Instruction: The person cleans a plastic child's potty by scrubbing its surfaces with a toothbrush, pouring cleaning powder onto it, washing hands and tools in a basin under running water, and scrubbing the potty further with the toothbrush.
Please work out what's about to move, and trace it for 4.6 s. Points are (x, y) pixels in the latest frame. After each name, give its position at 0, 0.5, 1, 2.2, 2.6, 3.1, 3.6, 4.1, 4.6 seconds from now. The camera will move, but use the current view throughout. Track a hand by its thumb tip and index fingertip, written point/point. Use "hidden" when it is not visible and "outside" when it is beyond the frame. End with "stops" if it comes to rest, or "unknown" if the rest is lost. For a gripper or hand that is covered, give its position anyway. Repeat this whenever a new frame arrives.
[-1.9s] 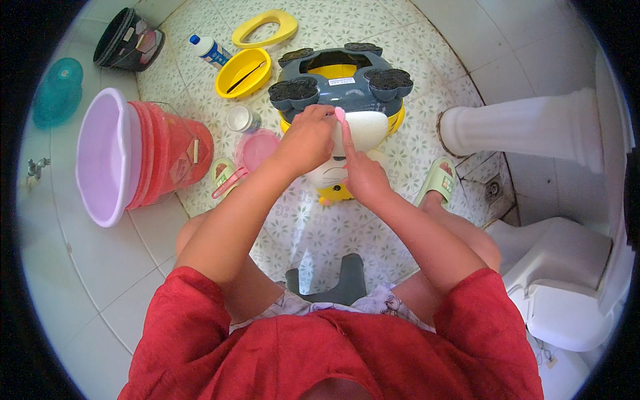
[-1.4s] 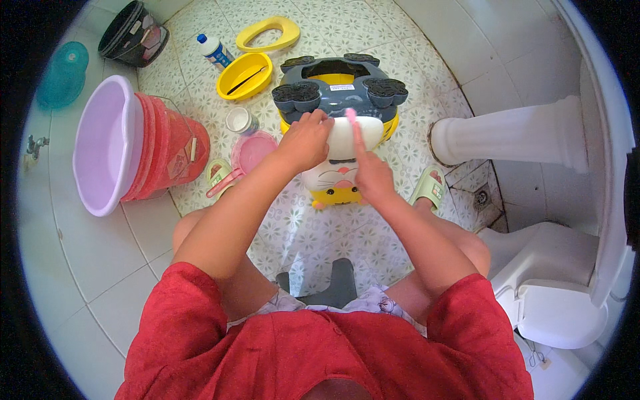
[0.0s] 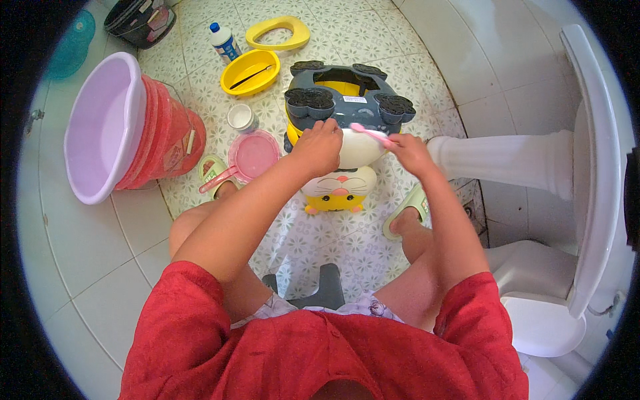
pink toothbrush: (385, 140) (381, 136) (387, 137) (374, 136) (383, 136) (370, 134) (378, 139) (369, 147) (377, 142)
right hand: (386, 143)/(387, 144) (383, 134)/(391, 139) (386, 136)/(397, 141) (376, 137)/(388, 138) (383, 137)/(393, 138) (372, 135)/(384, 138) (379, 140)/(387, 143) (373, 146)/(380, 154) (376, 141)/(379, 147)

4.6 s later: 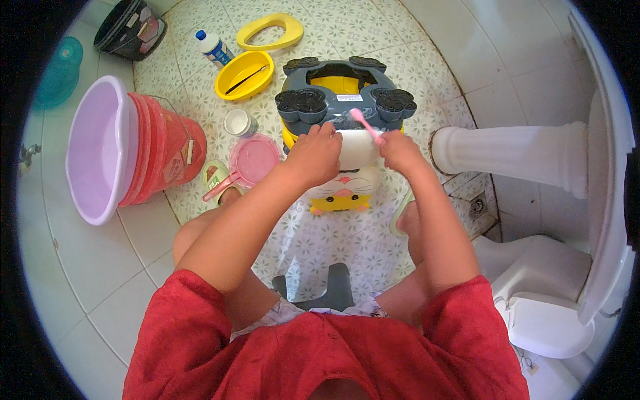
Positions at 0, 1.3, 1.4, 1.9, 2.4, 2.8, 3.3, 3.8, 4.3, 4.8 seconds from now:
pink toothbrush: (377, 139) (384, 144) (384, 147) (379, 150) (385, 159) (387, 161) (390, 158) (388, 154) (382, 146) (387, 143)
right hand: (375, 139)/(379, 145) (381, 139)/(382, 150) (380, 140)/(381, 151) (375, 145)/(378, 163) (380, 146)/(380, 166) (383, 153)/(383, 168) (386, 150)/(389, 168) (383, 146)/(386, 162) (379, 140)/(379, 156) (384, 142)/(388, 156)

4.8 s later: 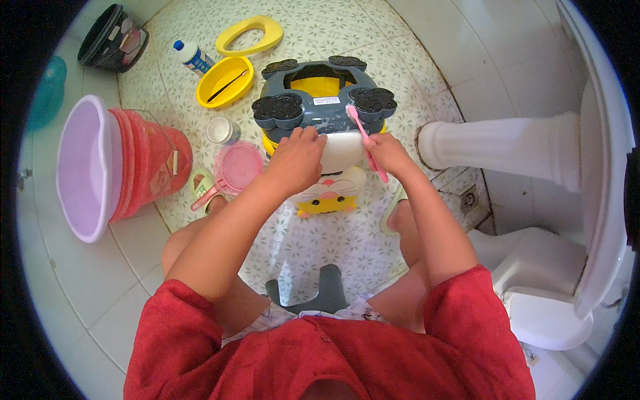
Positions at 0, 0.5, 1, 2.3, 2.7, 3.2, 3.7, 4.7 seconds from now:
pink toothbrush: (368, 143) (363, 134) (382, 142) (380, 136) (386, 139) (365, 139) (379, 138) (364, 121)
left hand: (310, 159)/(323, 137) (314, 153)/(327, 132) (327, 154)/(345, 132) (328, 159)/(344, 135) (330, 159)/(344, 135) (325, 160)/(340, 135) (325, 156)/(343, 135) (317, 146)/(328, 120)
right hand: (364, 142)/(369, 156) (361, 135)/(367, 150) (380, 141)/(385, 150) (377, 135)/(388, 141) (383, 140)/(392, 143) (363, 138)/(373, 141) (375, 138)/(384, 141) (357, 127)/(368, 134)

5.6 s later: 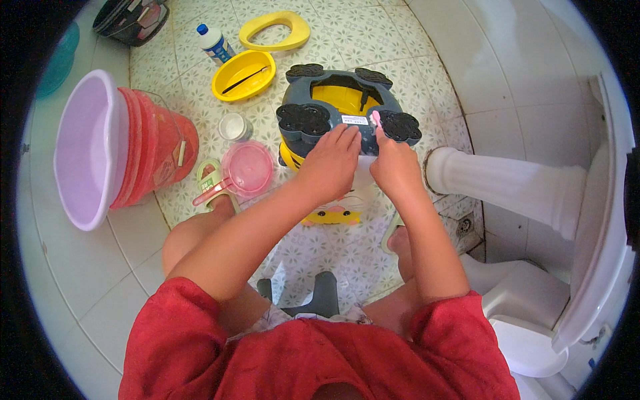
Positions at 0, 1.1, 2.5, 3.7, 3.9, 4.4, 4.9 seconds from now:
pink toothbrush: (383, 142) (386, 136) (370, 149) (376, 130) (366, 131) (370, 126) (387, 131)
left hand: (344, 167)/(357, 133) (346, 175)/(357, 142) (343, 170)/(353, 142) (342, 172)/(352, 141) (345, 181)/(354, 142) stops
right hand: (381, 159)/(382, 133) (392, 144)/(378, 121) (375, 156)/(375, 144) (381, 142)/(372, 128) (373, 143)/(370, 136) (382, 142)/(367, 123) (396, 144)/(383, 128)

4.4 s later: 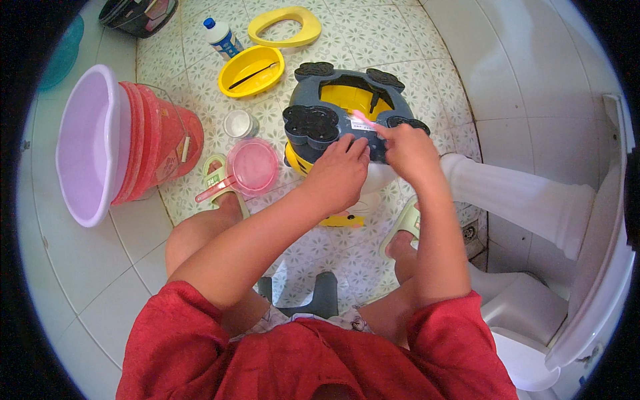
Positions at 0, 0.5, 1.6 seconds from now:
pink toothbrush: (381, 131) (399, 138) (388, 137)
left hand: (353, 191)/(364, 146) (353, 191)/(364, 144) (348, 168)/(359, 142)
right hand: (392, 149)/(379, 128) (407, 151)/(395, 134) (394, 153)/(384, 134)

